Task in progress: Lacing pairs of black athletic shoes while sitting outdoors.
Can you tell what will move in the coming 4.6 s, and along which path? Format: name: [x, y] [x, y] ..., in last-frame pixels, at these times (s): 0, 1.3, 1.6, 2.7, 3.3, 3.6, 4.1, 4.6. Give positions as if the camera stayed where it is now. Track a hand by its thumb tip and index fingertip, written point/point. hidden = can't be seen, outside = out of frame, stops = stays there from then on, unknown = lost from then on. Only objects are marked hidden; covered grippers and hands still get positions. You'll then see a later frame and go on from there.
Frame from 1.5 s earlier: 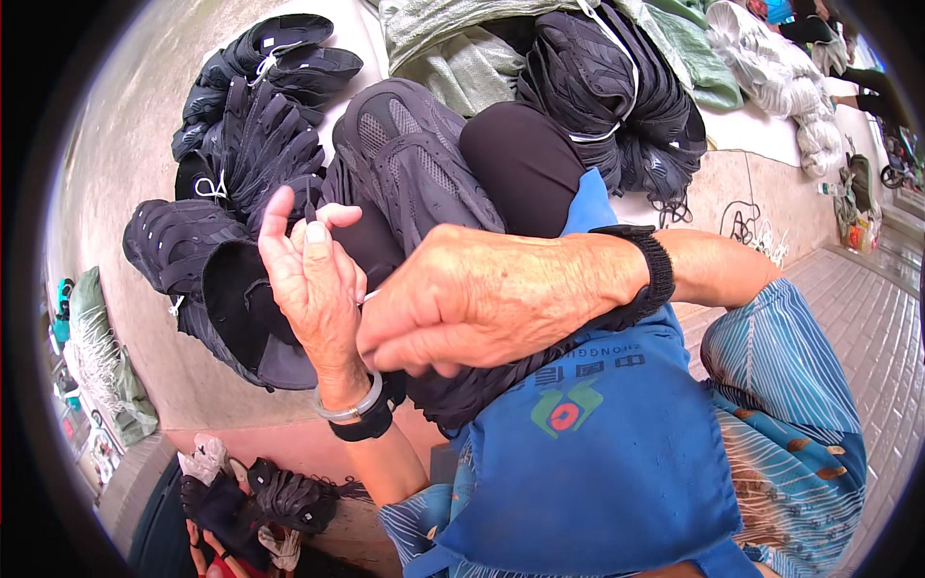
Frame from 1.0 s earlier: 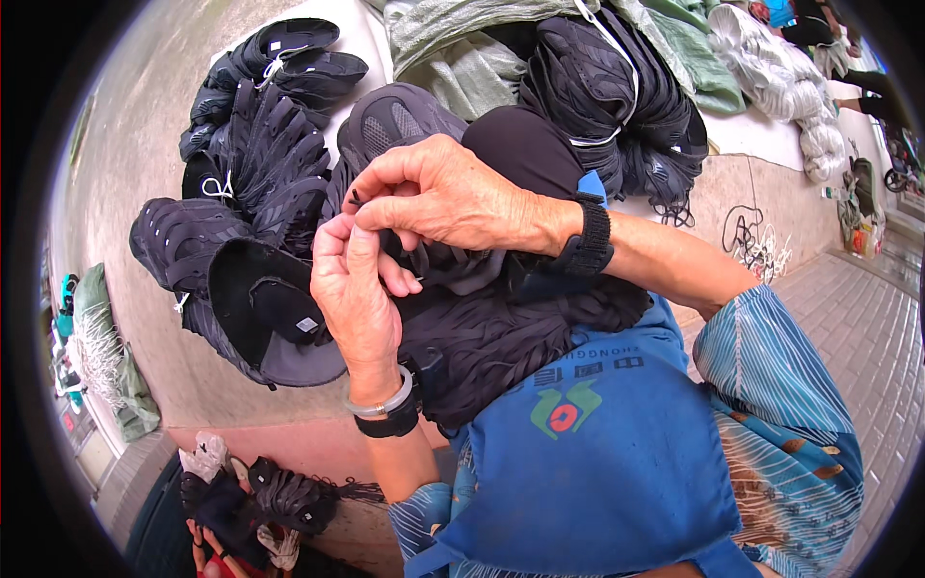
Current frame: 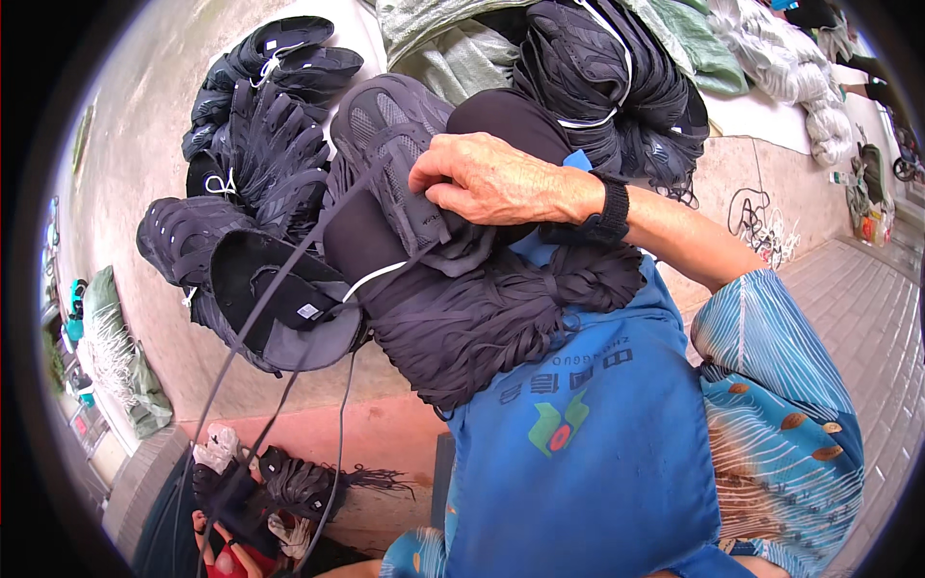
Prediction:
black shoelace: [267, 296] [266, 250] [379, 257] [418, 163] [519, 146] [484, 86] [380, 171] [366, 162]
black mesh shoe upper: [408, 181] [305, 127] [305, 127] [412, 166] [415, 173] [414, 167] [411, 172] [415, 176]
left hand: [169, 553]/[150, 545] [312, 247]/[310, 230] [305, 247]/[309, 228] [368, 193]/[366, 176] [376, 194]/[371, 196] [371, 187]/[366, 189] [366, 190]/[363, 184] [340, 178]/[338, 169]
right hand: [442, 192]/[428, 191] [281, 266]/[258, 245] [377, 52]/[359, 112] [478, 231]/[487, 189] [577, 70]/[586, 87] [605, 62]/[608, 62] [429, 142]/[424, 128] [409, 140]/[404, 126]

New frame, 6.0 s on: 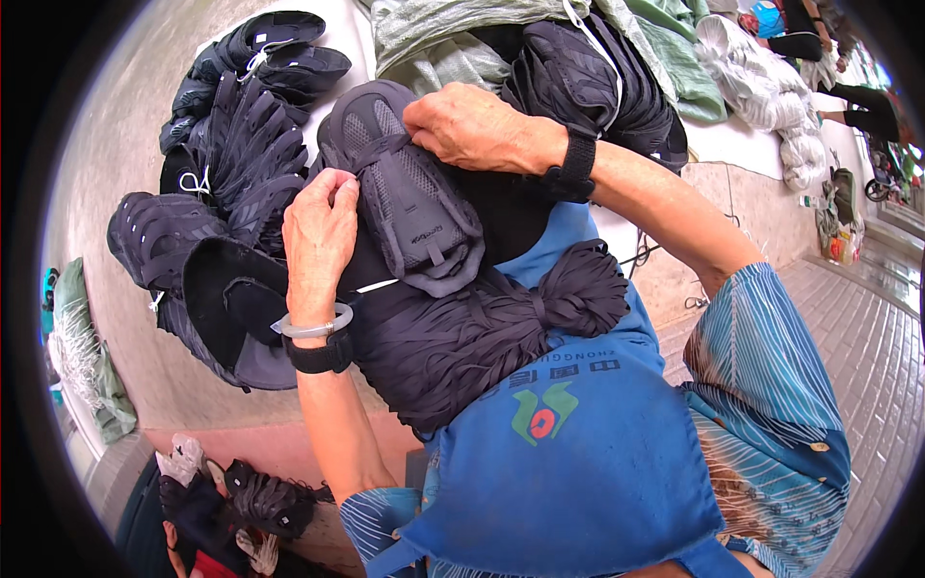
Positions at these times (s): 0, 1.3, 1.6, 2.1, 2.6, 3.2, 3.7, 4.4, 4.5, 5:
black shoelace: [382, 150] [369, 162] [363, 166] [380, 175] [400, 155] [395, 156] [397, 167] [399, 161] stops
black mesh shoe upper: [405, 191] [401, 195] [388, 140] [394, 179] [407, 168] [406, 170] [401, 171] [408, 175] stops
left hand: [349, 180]/[347, 182] [358, 182]/[346, 176] [361, 198]/[332, 173] [368, 204]/[352, 185] [387, 183]/[369, 169] [386, 186]/[368, 174] [388, 194]/[372, 184] [393, 200]/[363, 175] [395, 201]/[361, 177] [396, 195]/[371, 166]
right hand: [420, 137]/[427, 133] [405, 164]/[407, 145] [405, 185]/[412, 168] [415, 178]/[413, 163] [433, 166]/[436, 152] [427, 171]/[433, 157] [436, 171]/[434, 158] [439, 166]/[438, 158] [440, 166]/[440, 158] [443, 167]/[430, 159]

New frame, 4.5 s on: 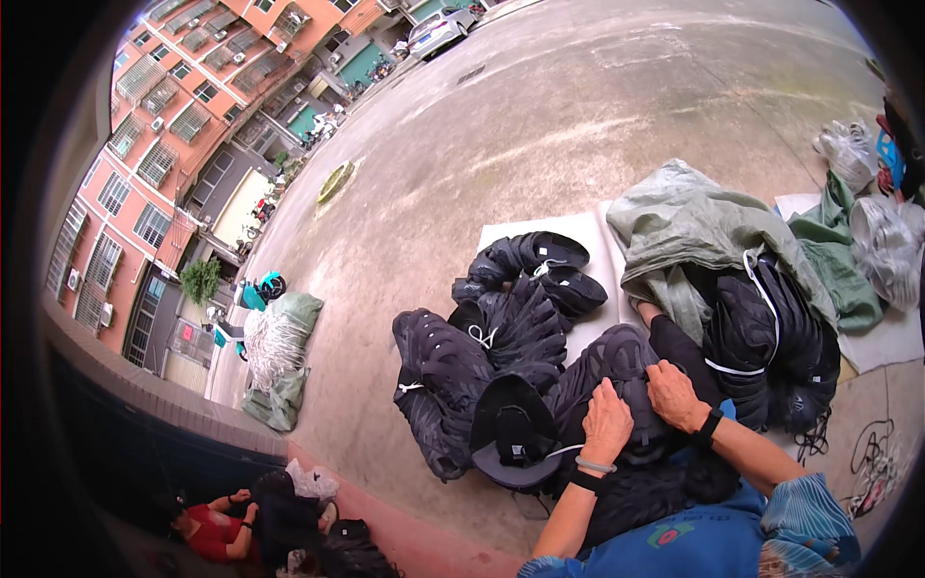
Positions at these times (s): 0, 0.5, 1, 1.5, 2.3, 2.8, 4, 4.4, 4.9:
black shoelace: [630, 377] [631, 376] [626, 374] [636, 376] [643, 375] [626, 377] [616, 380] [613, 381] [615, 390]
left hand: [622, 401]/[606, 381] [623, 397]/[614, 376] [616, 397]/[609, 374] [638, 382]/[628, 372] [645, 384]/[640, 378] [630, 385]/[624, 379] [611, 389]/[609, 375] [607, 389]/[613, 379] [613, 389]/[606, 383]
right hand: [653, 386]/[654, 381] [654, 386]/[648, 379] [649, 385]/[642, 375] [649, 382]/[650, 375] [655, 386]/[653, 380] [638, 388]/[637, 381] [620, 390]/[629, 382] [622, 389]/[627, 383] [624, 408]/[631, 406]

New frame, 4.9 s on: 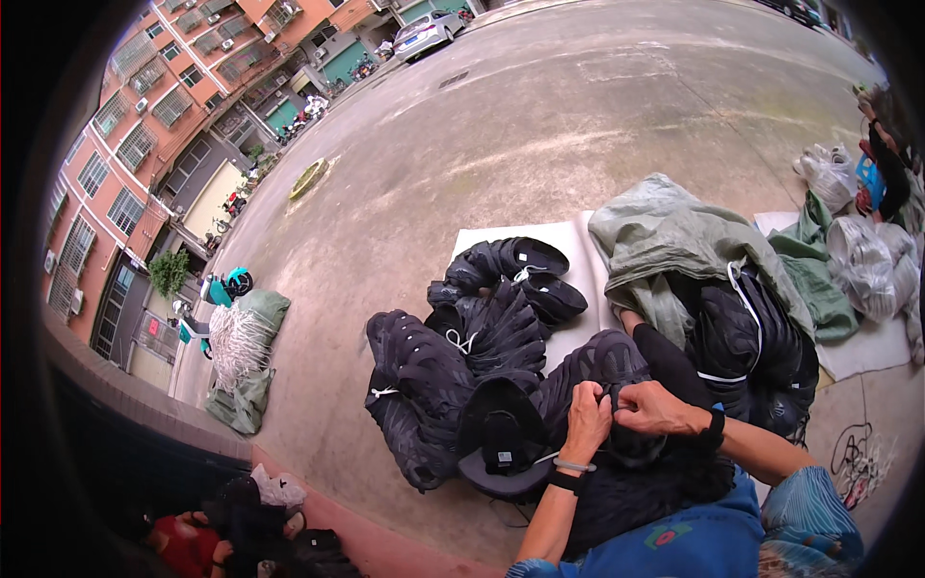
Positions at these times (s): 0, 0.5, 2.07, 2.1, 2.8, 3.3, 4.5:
black shoelace: [608, 396] [626, 468] [641, 439] [643, 438] [651, 466] [642, 401] [623, 392]
left hand: [605, 396]/[598, 390] [634, 401]/[648, 408] [619, 423]/[632, 429] [615, 424]/[629, 430] [668, 482]/[671, 496] [607, 390]/[602, 388] [623, 411]/[630, 418]
right hand: [621, 414]/[627, 412] [614, 546]/[633, 536] [660, 451]/[660, 436] [662, 450]/[660, 435] [635, 431]/[626, 443] [667, 421]/[669, 436] [645, 383]/[649, 378]

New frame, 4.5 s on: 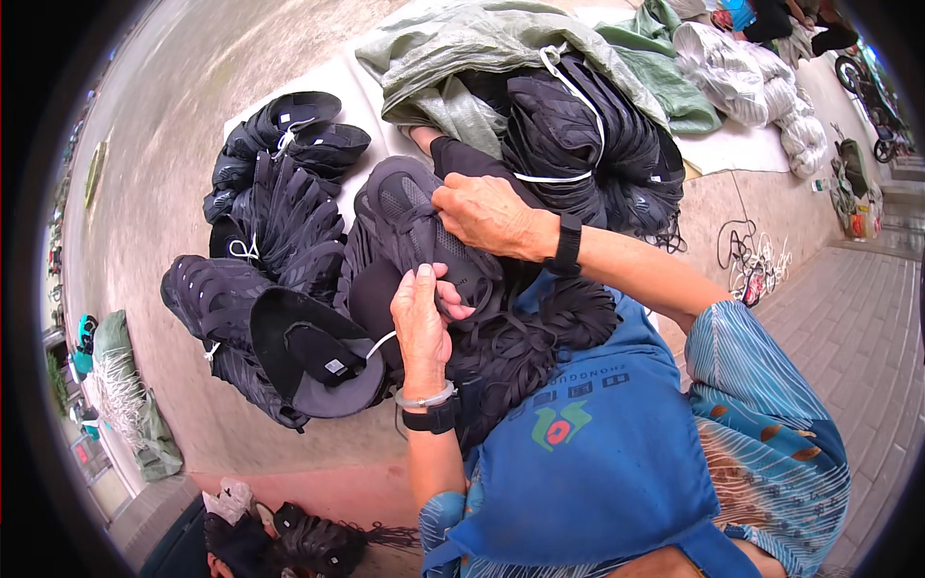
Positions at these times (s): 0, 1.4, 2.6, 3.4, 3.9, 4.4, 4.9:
black shoelace: [419, 238] [405, 275] [263, 345] [254, 450] [258, 466] [288, 295] [471, 55]
black mesh shoe upper: [431, 234] [432, 248] [458, 250] [424, 254] [409, 217] [468, 252] [468, 252]
left hand: [426, 264]/[443, 268] [422, 292]/[433, 308] [165, 522]/[165, 528] unknown
right hand: [446, 215]/[449, 208] [447, 217]/[450, 212] [490, 303]/[459, 336] [435, 290]/[421, 253] [399, 308]/[360, 277] [414, 215]/[401, 210] outside

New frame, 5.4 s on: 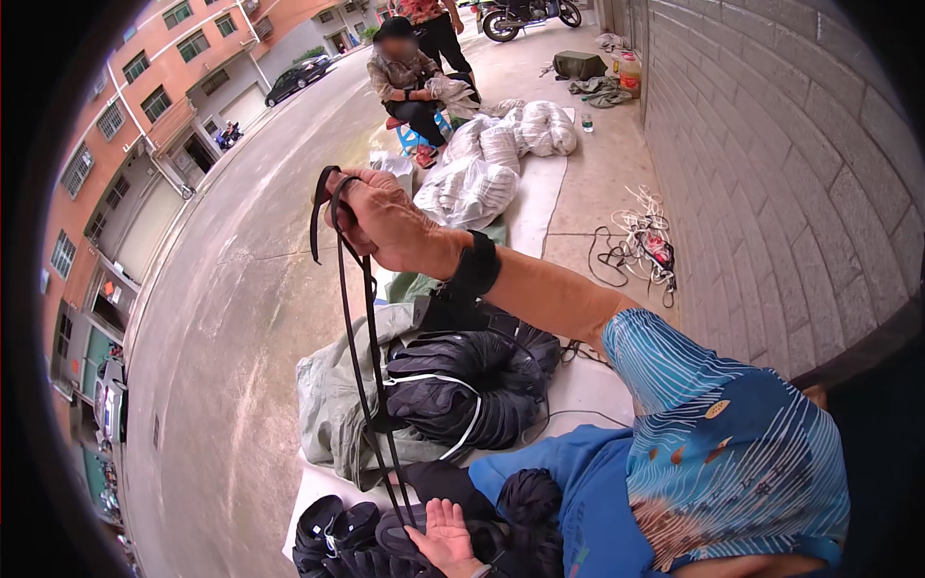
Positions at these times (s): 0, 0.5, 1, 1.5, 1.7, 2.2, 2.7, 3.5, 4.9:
black shoelace: [361, 354] [445, 325] [447, 317] [454, 301] [458, 293] [454, 296] [478, 331] outside [420, 528]
black mesh shoe upper: [419, 532] [419, 532] [419, 532] [419, 532] [419, 532] [419, 532] [419, 532] [437, 548] [438, 542]
left hand: [401, 524]/[434, 502] [412, 523]/[411, 526] [407, 527]/[408, 526] [420, 532]/[426, 524] [404, 524]/[405, 522] [426, 516]/[428, 514] outside unknown
right hand: [332, 176]/[320, 194] [475, 125]/[460, 136] [483, 95]/[465, 98] [490, 79]/[470, 81] [501, 61]/[479, 66] [492, 77]/[470, 80] [445, 173]/[431, 215] [430, 527]/[426, 521] [429, 521]/[434, 512]

